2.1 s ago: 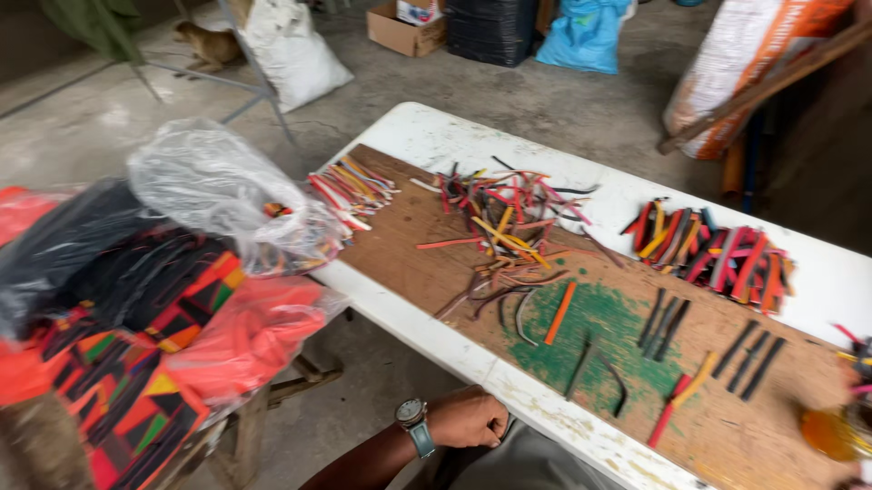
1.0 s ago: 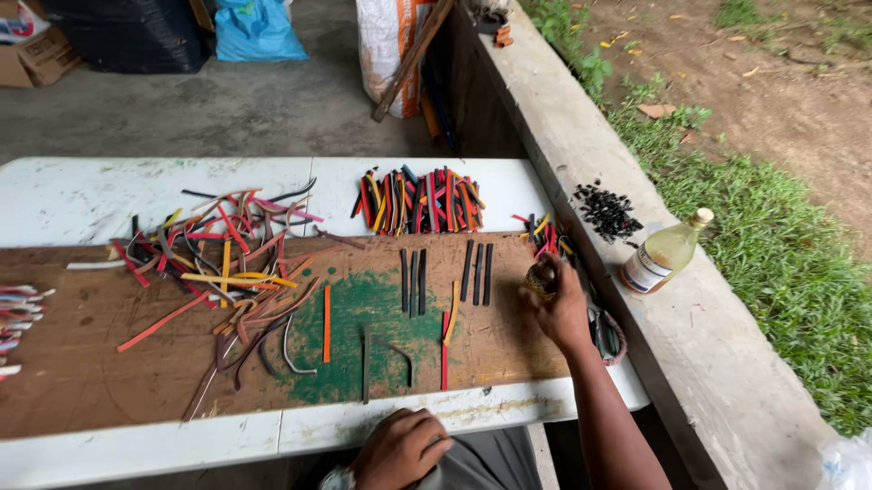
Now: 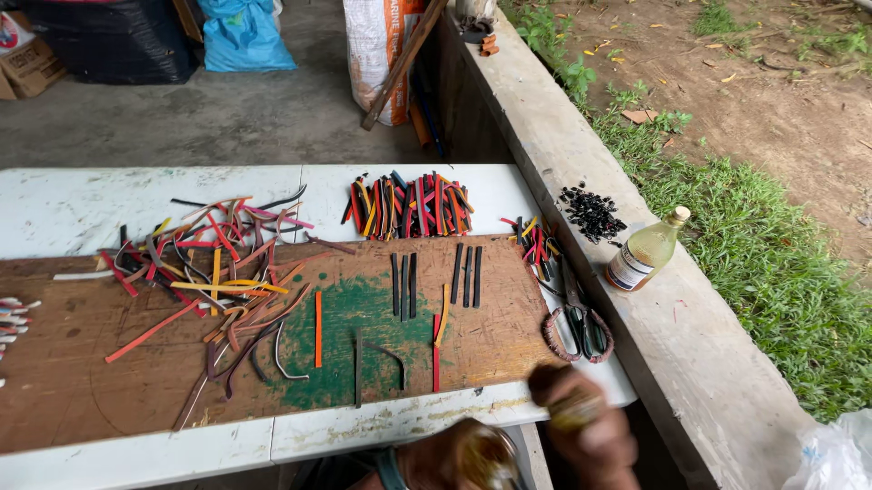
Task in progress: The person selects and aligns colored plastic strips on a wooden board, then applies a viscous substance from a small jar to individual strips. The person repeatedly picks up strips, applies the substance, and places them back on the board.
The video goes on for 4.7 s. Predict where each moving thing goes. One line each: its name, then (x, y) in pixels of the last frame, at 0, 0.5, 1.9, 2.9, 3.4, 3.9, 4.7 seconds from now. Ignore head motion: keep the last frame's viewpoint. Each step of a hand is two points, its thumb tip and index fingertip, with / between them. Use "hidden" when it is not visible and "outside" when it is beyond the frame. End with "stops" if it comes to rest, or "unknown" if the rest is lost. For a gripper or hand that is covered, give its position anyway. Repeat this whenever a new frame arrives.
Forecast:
small glass jar of amber glue: (484, 457) (514, 358) (522, 348) (519, 309) stops
glue-crusted jar lid: (574, 404) (540, 290) (536, 343) (528, 297) stops
black strip: (477, 276) (477, 276) (477, 276) (477, 276) (471, 279) (380, 365) (362, 383)
left hand: (481, 477)/(499, 449) (523, 387)/(501, 345) (533, 366)/(517, 343) (404, 394)/(396, 380) (375, 399)/(370, 388) (391, 369)/(407, 362) (365, 389)/(364, 376)
right hand: (604, 425)/(565, 391) (523, 307)/(548, 258) (516, 362)/(539, 328) (528, 324)/(570, 291) (474, 304)/(478, 301) (427, 394)/(426, 384) (432, 349)/(440, 323)

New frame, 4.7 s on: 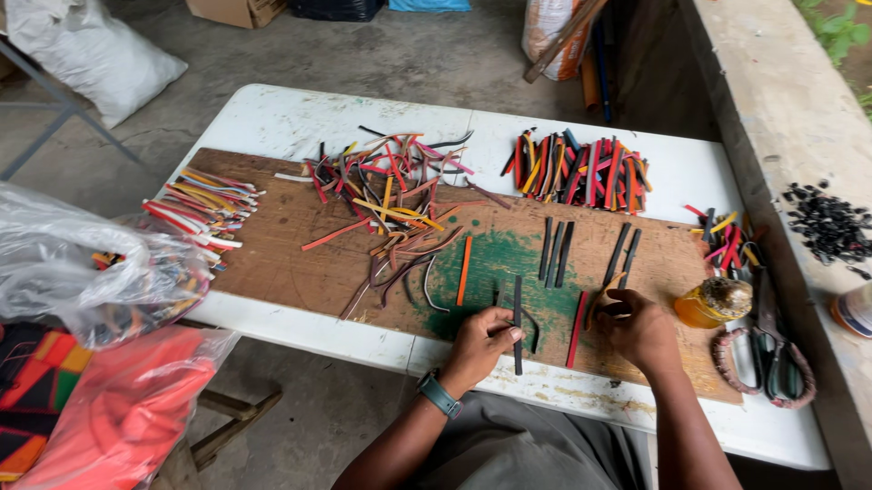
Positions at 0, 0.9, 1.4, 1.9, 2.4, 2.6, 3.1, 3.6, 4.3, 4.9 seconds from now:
black strip: (518, 324) (521, 317) (555, 325) (523, 321) (521, 310) (517, 311) (519, 308) (522, 304) (537, 307) (598, 323)
yellow strip: (604, 295) (612, 296) (602, 330) (664, 306) (652, 296) (649, 296) (645, 296) (642, 307) (643, 312) (590, 322)
left hand: (519, 331)/(517, 318) (523, 327)/(520, 310) (551, 334)/(541, 296) (520, 328)/(510, 294) (518, 316)/(509, 283) (516, 315)/(506, 284) (516, 315)/(506, 285) (516, 310)/(506, 282) (535, 323)/(531, 298) (583, 353)/(603, 307)
right hand: (593, 314)/(607, 291) (625, 326)/(619, 298) (606, 355)/(595, 319) (653, 333)/(648, 296) (647, 324)/(640, 280) (644, 322)/(638, 282) (643, 329)/(638, 285) (648, 338)/(646, 294) (643, 339)/(643, 296) (594, 368)/(602, 303)

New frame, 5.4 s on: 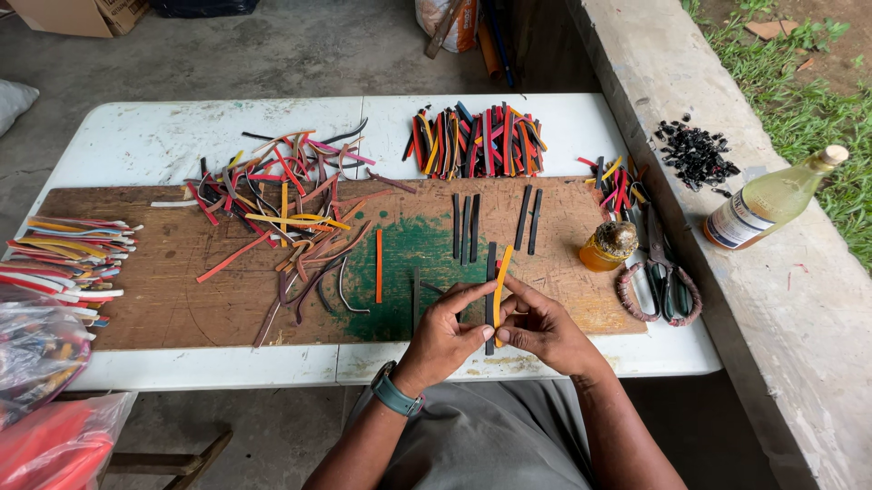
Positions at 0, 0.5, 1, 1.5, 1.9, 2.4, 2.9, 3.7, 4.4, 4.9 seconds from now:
left hand: (488, 328)/(497, 280) (489, 330)/(495, 281) (487, 334)/(493, 280) (484, 330)/(487, 276) (484, 330)/(489, 275) (486, 328)/(502, 288) (482, 308)/(482, 272) (489, 311)/(482, 264) (492, 302)/(490, 280) (495, 303)/(492, 277)
right hand: (500, 337)/(498, 274) (502, 343)/(499, 276) (502, 346)/(500, 276) (497, 341)/(503, 270) (494, 341)/(504, 270) (503, 317)/(499, 313) (501, 316)/(501, 305) (499, 325)/(499, 317) (509, 313)/(510, 305) (507, 311)/(510, 306)

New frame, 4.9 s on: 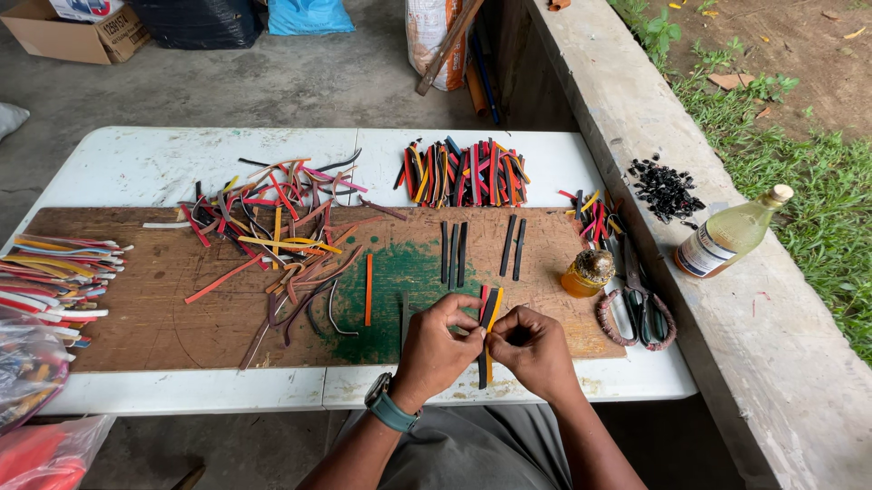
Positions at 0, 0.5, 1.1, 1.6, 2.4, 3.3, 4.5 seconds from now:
black strip: (484, 338) (487, 346) (491, 351) (494, 364) (490, 372) (494, 344) hidden
yellow strip: (490, 335) (496, 346) (498, 351) (501, 364) (497, 372) (501, 341) hidden
left hand: (482, 332)/(479, 306) (484, 322)/(487, 309) (488, 333)/(487, 315) (496, 327)/(495, 333) (493, 322)/(488, 324) (496, 336)/(492, 303) (383, 331)/(381, 323)
right hand: (493, 340)/(496, 335) (499, 334)/(497, 327) (502, 334)/(503, 331) (509, 329)/(507, 325) (502, 333)/(504, 331) (516, 336)/(521, 326) (522, 272)/(529, 277)

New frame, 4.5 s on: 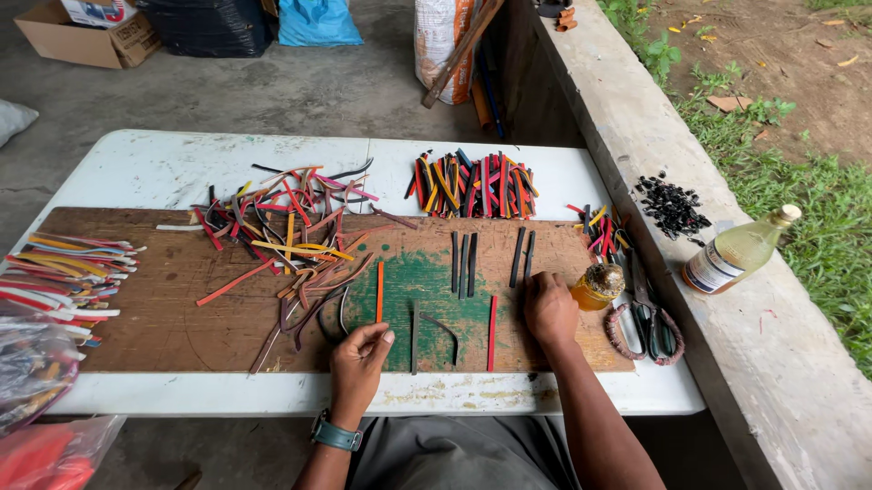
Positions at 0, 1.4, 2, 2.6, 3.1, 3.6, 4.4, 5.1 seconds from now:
black strip: (518, 257) (444, 334) (449, 357) (367, 313) (388, 323) (480, 337) (476, 325) (486, 313)
orange strip: (379, 293) (379, 293) (379, 293) (379, 293) (444, 262) (491, 340) (483, 333) (498, 317)
left hand: (391, 335)/(388, 326) (436, 346)/(448, 343) (446, 361)/(451, 355) (370, 328)/(376, 320) (393, 333)/(391, 326) (475, 365)/(483, 331) (482, 361)/(479, 319) (483, 364)/(486, 305)
right hand: (530, 280)/(536, 285) (467, 361)/(468, 353) (457, 395)/(454, 350) (415, 309)/(394, 296) (452, 275)/(453, 270) (496, 352)/(490, 325) (493, 365)/(493, 327) (503, 369)/(504, 329)

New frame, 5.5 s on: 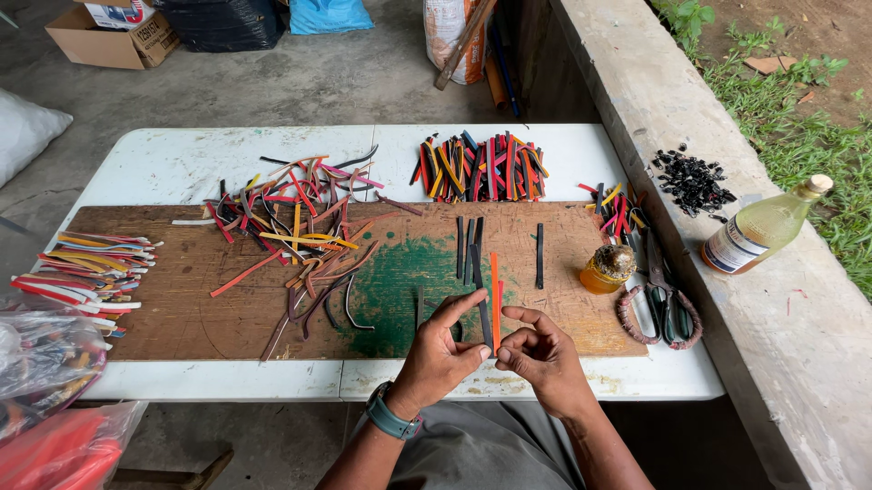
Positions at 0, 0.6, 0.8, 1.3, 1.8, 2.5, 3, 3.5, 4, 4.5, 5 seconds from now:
black strip: (482, 299) (489, 309) (483, 313) (478, 313) (481, 314) (486, 332) (484, 330) (487, 338) (484, 347) stops
orange strip: (496, 302) (498, 311) (496, 313) (490, 313) (493, 313) (494, 334) (492, 332) (494, 338) (492, 347) stops
left hand: (484, 347)/(485, 288) (485, 355)/(497, 302) (478, 359)/(494, 316) (477, 334)/(484, 312) (481, 333)/(486, 307) (482, 330)/(469, 289) (482, 328)/(469, 295) (485, 334)/(475, 300) (482, 331)/(479, 309) stops
right hand: (502, 354)/(505, 313) (499, 364)/(499, 321) (495, 354)/(492, 320) (502, 342)/(499, 321) stops

